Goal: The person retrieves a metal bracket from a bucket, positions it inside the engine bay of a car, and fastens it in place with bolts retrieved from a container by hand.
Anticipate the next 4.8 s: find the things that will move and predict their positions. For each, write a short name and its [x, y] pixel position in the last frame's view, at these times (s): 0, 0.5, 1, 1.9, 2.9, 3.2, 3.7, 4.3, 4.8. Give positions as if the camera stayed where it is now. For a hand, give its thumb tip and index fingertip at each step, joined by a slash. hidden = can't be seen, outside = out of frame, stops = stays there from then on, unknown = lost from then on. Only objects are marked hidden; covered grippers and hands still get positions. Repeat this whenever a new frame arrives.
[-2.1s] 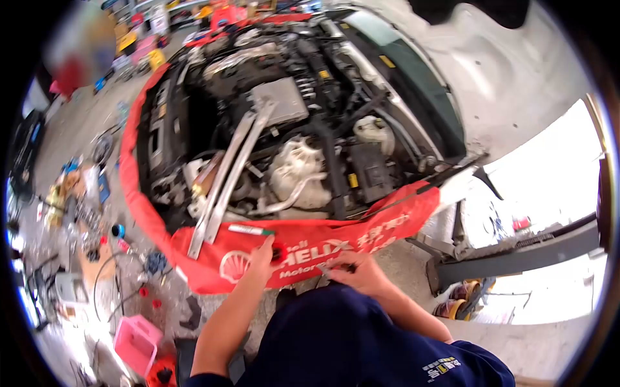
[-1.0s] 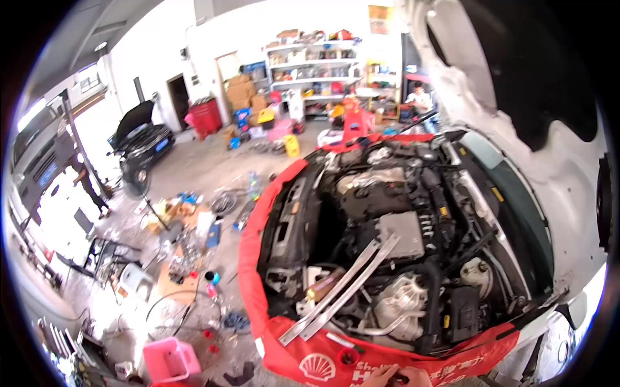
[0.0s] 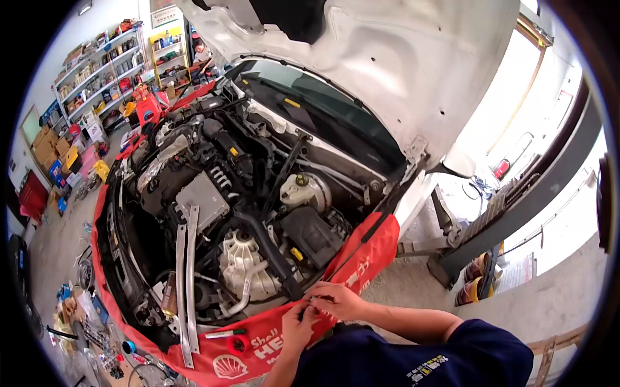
black metal bracket: [283, 174] [283, 174] [295, 152] stops
metal bolt: [309, 302] [296, 178] [292, 121] hidden hidden hidden hidden [293, 130] [295, 129]
left hand: [307, 305]/[312, 305] [290, 180]/[287, 178] [293, 163]/[287, 159] stops
right hand: [315, 301]/[307, 297] [320, 153]/[317, 148] [295, 123]/[294, 121] [296, 131]/[293, 130] stops

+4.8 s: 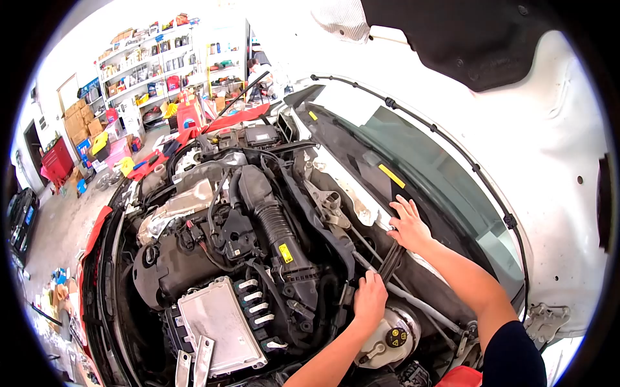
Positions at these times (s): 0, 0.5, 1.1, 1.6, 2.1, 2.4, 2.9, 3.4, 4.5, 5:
black metal bracket: [387, 268] [386, 269] [386, 270] [385, 270] [386, 270] [386, 269] [386, 270] [382, 270] hidden [373, 263]
metal bolt: [393, 229] [394, 231] [394, 229] [391, 229] [394, 229] [394, 228] [393, 229] [389, 228] hidden [378, 225]
left hand: [381, 289]/[375, 284] [381, 290]/[376, 284] [380, 287]/[376, 283] [382, 289]/[376, 282] [383, 289]/[376, 282] [383, 290]/[376, 282] [379, 290]/[373, 282] [379, 289]/[372, 281] [370, 275]/[369, 253] [370, 285]/[365, 264]
right hand: [392, 234]/[390, 224] [391, 235]/[393, 225] [390, 234]/[391, 223] [392, 234]/[392, 225] [393, 232]/[392, 225] [391, 233]/[393, 223] [390, 234]/[391, 226] [388, 233]/[390, 226] [378, 287]/[369, 272] [402, 250]/[404, 242]

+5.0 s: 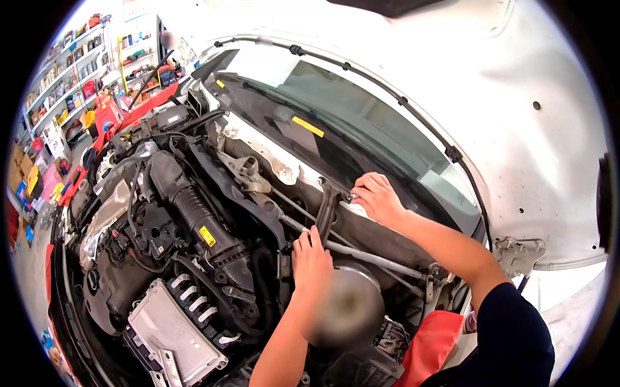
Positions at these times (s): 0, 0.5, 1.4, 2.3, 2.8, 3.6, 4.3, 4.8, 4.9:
black metal bracket: [323, 224] [324, 225] [324, 224] [324, 225] [324, 226] [315, 244] [305, 262] stops
metal bolt: [353, 196] [343, 203] [342, 204] [340, 204] [340, 206] [344, 201] stops
left hand: [325, 250]/[313, 227] [323, 254]/[309, 232] [321, 256]/[309, 235] [320, 255]/[307, 234] [316, 254]/[308, 233] [320, 253]/[316, 240] [322, 355]/[299, 344] [333, 335]/[297, 336] [333, 335]/[297, 336]

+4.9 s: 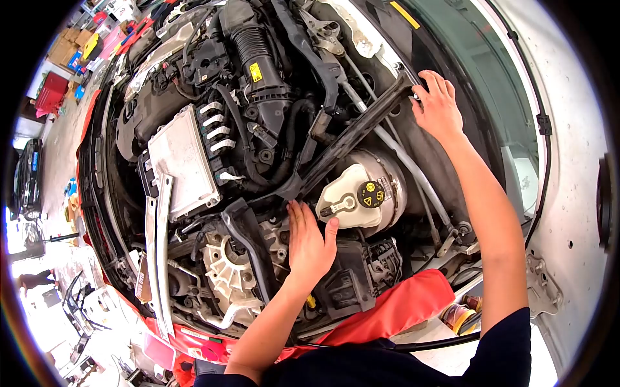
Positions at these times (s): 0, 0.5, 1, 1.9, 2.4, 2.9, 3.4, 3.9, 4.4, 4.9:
metal bolt: hidden hidden hidden hidden hidden hidden hidden hidden [227, 370] [247, 385]
right hand: [417, 100]/[419, 90] [415, 99]/[419, 90] [415, 99]/[420, 91] [327, 272]/[328, 256] [205, 361]/[201, 357] [209, 353]/[208, 349] [210, 355]/[207, 351] [208, 357]/[203, 353] [229, 373]/[228, 366] outside/[252, 383]

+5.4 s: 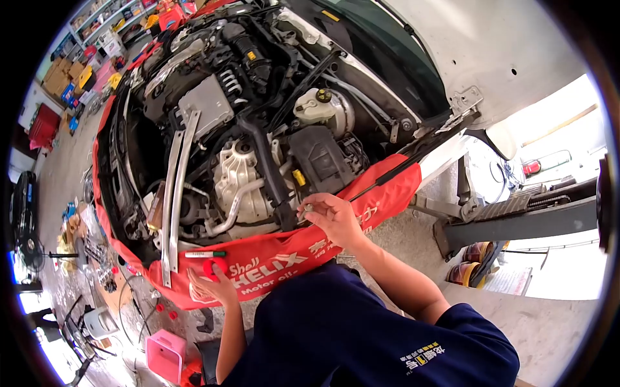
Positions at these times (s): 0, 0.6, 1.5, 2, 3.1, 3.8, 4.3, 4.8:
metal bolt: [304, 211] [271, 119] [270, 125] hidden hidden hidden hidden hidden
left hand: [217, 263]/[190, 266] [240, 173]/[228, 166] [240, 176]/[228, 166] [240, 170]/[228, 161] [292, 91]/[289, 90] [237, 161]/[228, 151] [234, 188]/[219, 181] [235, 189]/[224, 187]
right hand: [308, 213]/[304, 200] [272, 123]/[273, 116] [271, 129]/[270, 125] [272, 133]/[273, 130] [266, 128]/[270, 129] [274, 134]/[274, 130] stops

